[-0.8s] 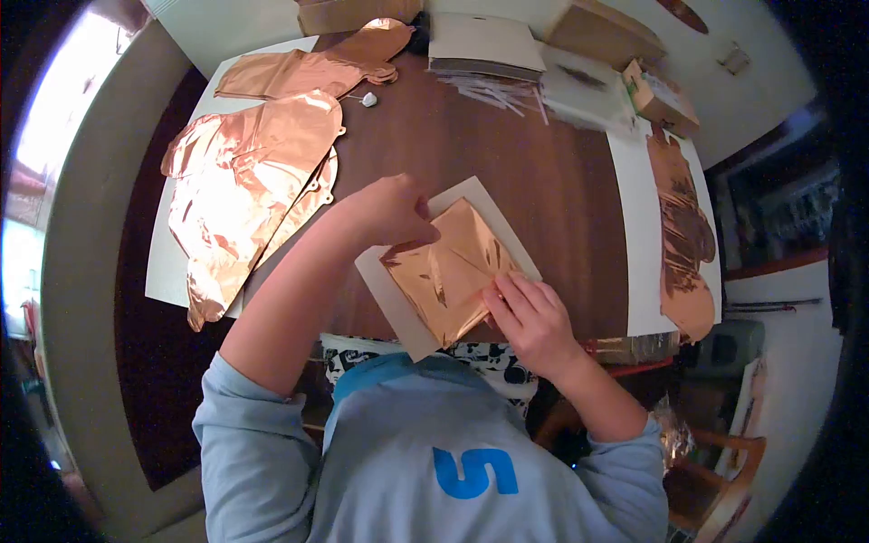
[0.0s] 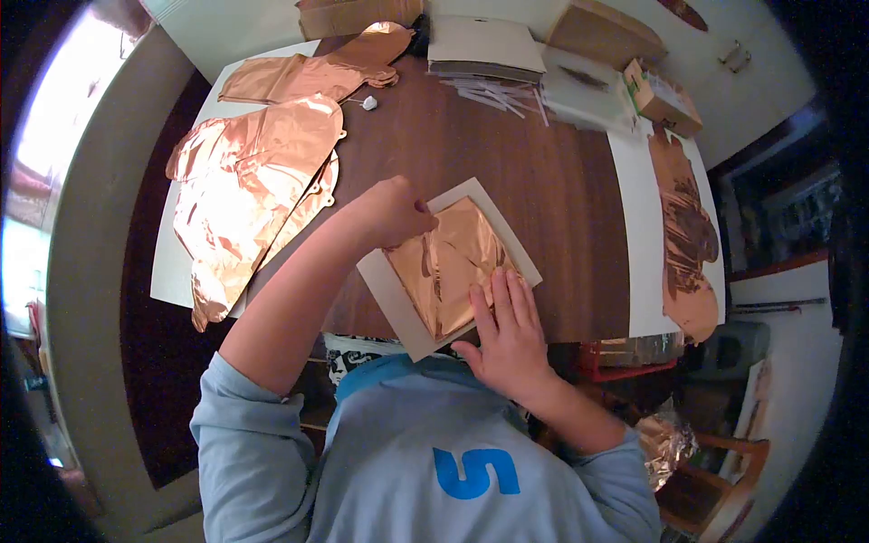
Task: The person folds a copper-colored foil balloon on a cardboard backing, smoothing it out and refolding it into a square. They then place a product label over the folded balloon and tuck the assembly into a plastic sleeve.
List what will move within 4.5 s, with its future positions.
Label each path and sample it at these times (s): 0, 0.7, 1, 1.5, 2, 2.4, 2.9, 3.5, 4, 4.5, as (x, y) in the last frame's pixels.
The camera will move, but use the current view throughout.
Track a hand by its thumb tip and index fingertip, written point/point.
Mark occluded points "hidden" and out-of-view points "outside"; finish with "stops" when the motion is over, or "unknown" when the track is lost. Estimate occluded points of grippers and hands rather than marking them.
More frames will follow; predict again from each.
left hand: (431, 230)/(416, 227) (425, 244)/(412, 240) (423, 237)/(406, 241) (411, 246)/(397, 249) stops
right hand: (453, 347)/(477, 286) (447, 341)/(474, 284) (448, 341)/(474, 282) (466, 328)/(483, 273) (430, 235)/(433, 226) (458, 218)/(465, 221) (464, 221)/(466, 220) (473, 208)/(459, 206) (471, 210)/(461, 216) (459, 208)/(459, 218)

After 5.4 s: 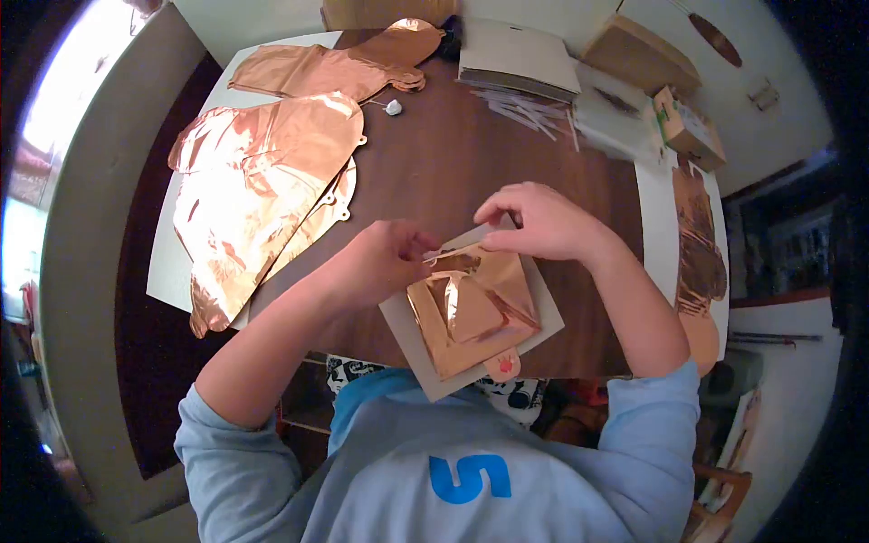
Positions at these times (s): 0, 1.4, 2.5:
left hand: (426, 273)/(430, 251) (409, 294)/(397, 277) (489, 332)/(473, 259)
right hand: (487, 236)/(488, 226) (466, 267)/(465, 261) (486, 244)/(496, 247)

